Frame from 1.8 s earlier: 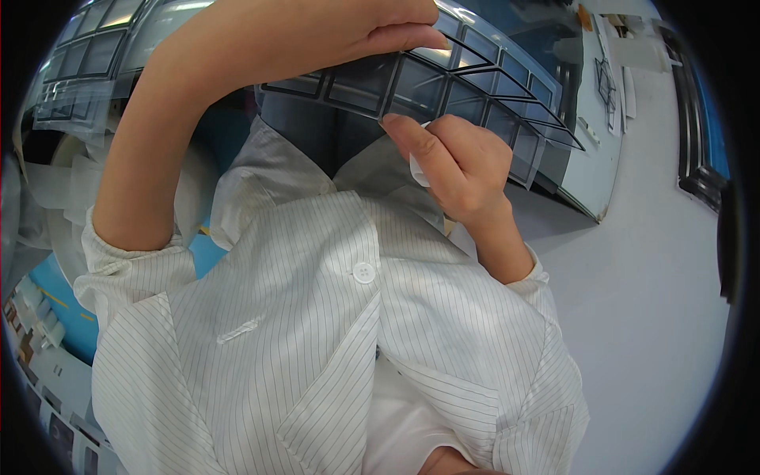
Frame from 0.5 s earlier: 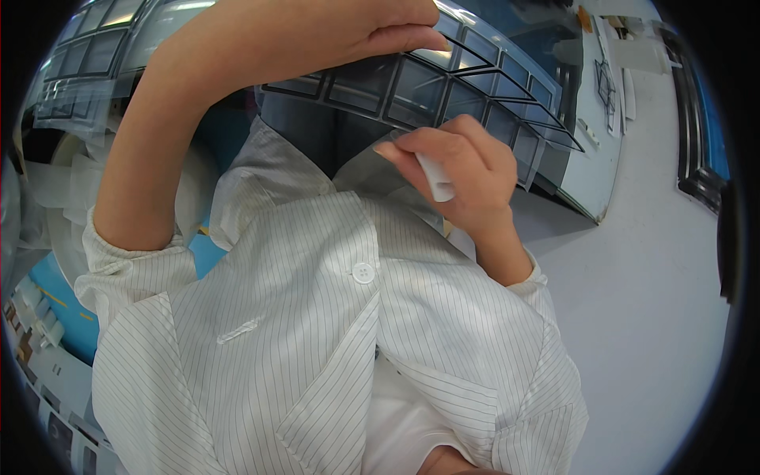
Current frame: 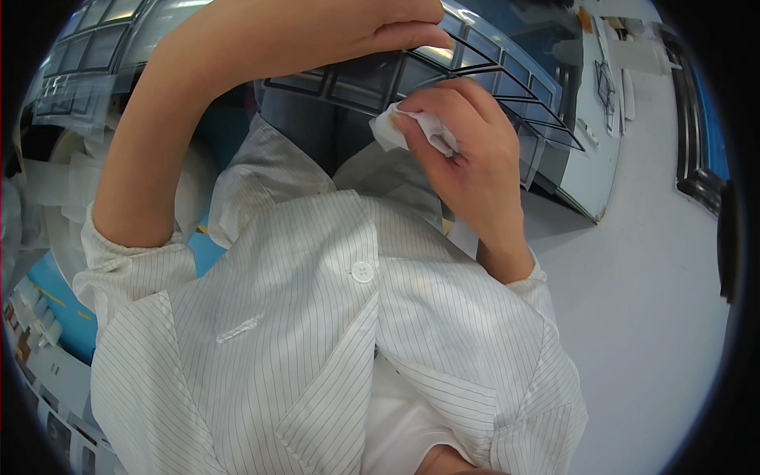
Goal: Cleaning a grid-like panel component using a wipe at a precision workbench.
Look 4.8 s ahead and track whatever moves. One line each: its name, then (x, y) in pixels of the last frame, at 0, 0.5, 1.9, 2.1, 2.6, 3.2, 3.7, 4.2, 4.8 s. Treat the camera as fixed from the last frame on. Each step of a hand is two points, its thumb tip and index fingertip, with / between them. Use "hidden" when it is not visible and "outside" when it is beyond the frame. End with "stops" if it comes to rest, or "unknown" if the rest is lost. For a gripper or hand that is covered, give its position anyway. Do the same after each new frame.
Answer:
white wipe: (410, 128) (399, 139) (402, 118) (399, 118) (390, 162) (432, 128) stops
right hand: (404, 123)/(410, 105) (401, 118)/(410, 104) (404, 126)/(401, 108) (401, 121)/(398, 105) (406, 147)/(399, 133) (390, 124)/(419, 105) (398, 124)/(420, 106) stops

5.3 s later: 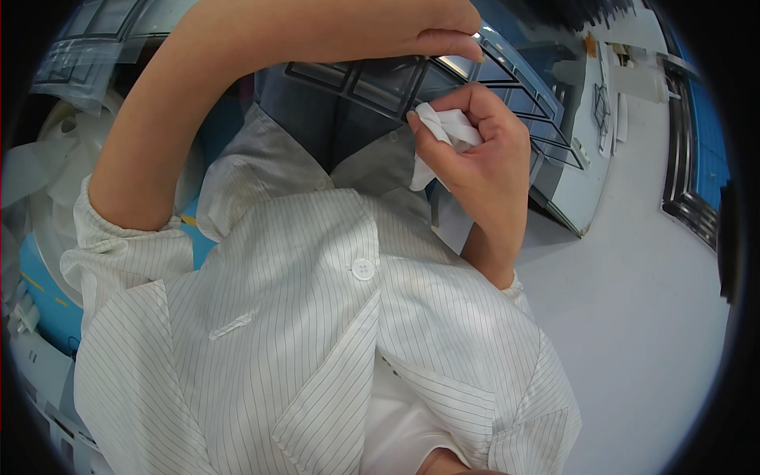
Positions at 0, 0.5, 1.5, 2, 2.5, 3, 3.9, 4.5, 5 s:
white wipe: (444, 133) (469, 142) (417, 182) (430, 211) (433, 219) (382, 187) (391, 156) (332, 118) (334, 116)
right hand: (414, 128)/(433, 114) (431, 125)/(435, 107) (411, 146)/(417, 139) (385, 207)/(421, 201) (395, 215)/(428, 212) (368, 166)/(345, 123) (340, 160)/(341, 127) (325, 97)/(314, 71) (336, 95)/(318, 74)

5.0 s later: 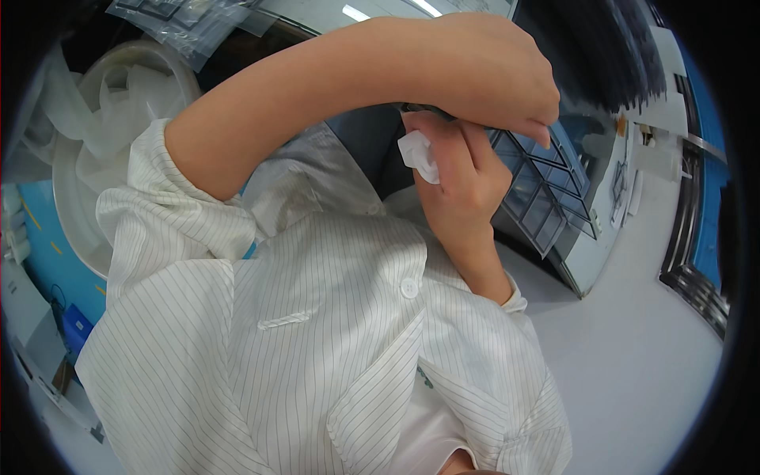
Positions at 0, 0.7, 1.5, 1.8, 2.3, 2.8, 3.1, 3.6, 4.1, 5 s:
white wipe: (418, 156) (420, 154) (419, 158) (414, 159) (408, 161) (511, 262) (630, 257) (612, 245) stops
black-framed grid panel: (522, 154) (522, 155) (523, 162) (522, 163) (523, 162) (526, 153) (526, 153) (511, 149) (494, 153) (452, 136)
slim utility knife: (598, 223) (598, 223) (598, 223) (598, 223) (598, 223) (598, 223) (598, 223) (598, 223) (626, 223) (502, 147)
left hand: (533, 139)/(497, 102) (529, 139)/(496, 104) (525, 122)/(494, 85) (539, 142)/(499, 106) (529, 146)/(497, 110) (453, 172)/(490, 130) (424, 182)/(470, 126) (367, 68)/(335, 100) (347, 74)/(344, 119) (358, 101)/(382, 37)
right hand: (419, 137)/(418, 116) (419, 135)/(420, 111) (410, 136)/(417, 114) (413, 137)/(415, 115) (405, 143)/(407, 123) (478, 265)/(510, 259) (625, 244)/(630, 248) (587, 232)/(595, 223) (621, 223)/(620, 219) (485, 137)/(479, 117)

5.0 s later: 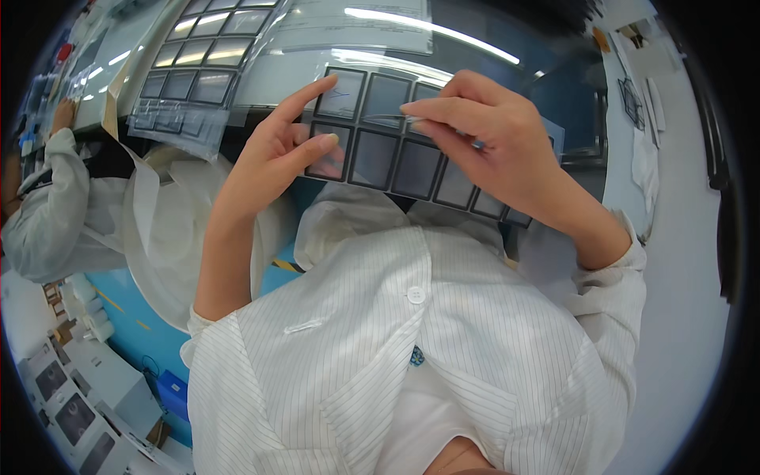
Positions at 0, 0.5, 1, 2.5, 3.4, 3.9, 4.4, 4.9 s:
black-framed grid panel: (410, 137) (404, 173) (409, 176) (437, 145) (462, 122) (462, 122) (444, 123) (484, 6)
single-row strip of black frames: hidden hidden hidden hidden (354, 187) (404, 217) (443, 123) (479, 6)
slim utility knife: (439, 126) (375, 128) hidden (533, 173) (605, 143) (602, 96) stops
left hand: (330, 142)/(329, 84) (338, 144)/(339, 85) (339, 141)/(339, 84) (330, 140)/(326, 81) (348, 178)/(346, 97) (300, 183)/(325, 131) (360, 148)/(386, 74) outside
right hand: (433, 124)/(413, 111) (360, 125)/(339, 116) (342, 122)/(334, 114) (522, 173)/(511, 163) (611, 166)/(613, 148) (485, 253)/(476, 218) (502, 198)/(506, 118) (573, 60)/(567, 47)

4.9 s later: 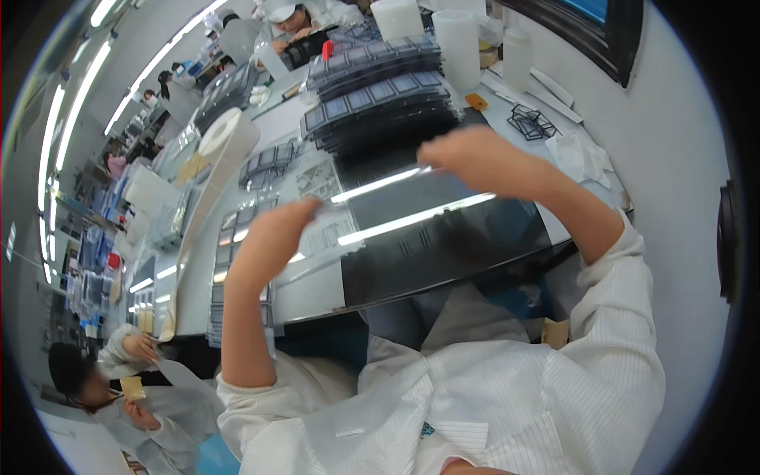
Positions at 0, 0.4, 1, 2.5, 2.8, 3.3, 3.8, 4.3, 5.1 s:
black-framed grid panel: (370, 188) (369, 95) stops
single-row strip of black frames: (370, 188) (369, 95) stops
three-row grid panel on clear film: (232, 255) (232, 255) (232, 255) (232, 255) (232, 255) (232, 255) (232, 255) (232, 255) (227, 270)
left hand: (302, 220)/(314, 205) (326, 135)/(299, 115) (306, 145)/(290, 148) (461, 208)/(473, 171) (429, 234)/(438, 202) (372, 215)/(355, 205) (280, 211)/(265, 216) (281, 203)/(271, 204) (227, 196)/(227, 199)
right hand: (443, 168)/(434, 162) (404, 138)/(392, 105) (409, 196)/(397, 176) (409, 197)/(396, 177) (424, 199)/(407, 177) (417, 186)/(400, 168) unknown

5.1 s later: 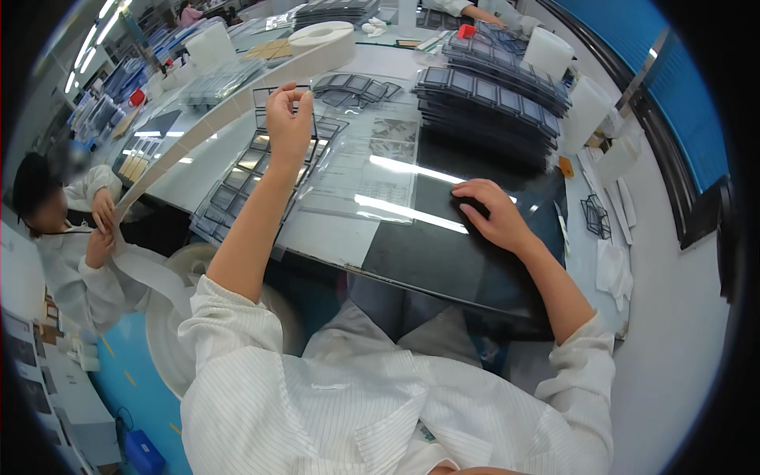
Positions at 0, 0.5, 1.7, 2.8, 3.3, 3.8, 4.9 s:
three-row grid panel on clear film: (255, 166) (258, 162) (252, 181) (458, 255) (462, 277) (460, 282) (447, 296)
left hand: (306, 97)/(303, 99) (312, 103)/(308, 107) (257, 117)/(257, 120) (395, 217)/(390, 198) (412, 152)/(409, 151) (424, 186)/(413, 191) (411, 196)/(401, 200)
right hand: (462, 214)/(452, 198) (329, 102)/(328, 100) (318, 105)/(317, 112) (507, 203)/(497, 202) (536, 220)/(539, 237) (548, 221)/(544, 232) (543, 232)/(543, 247)

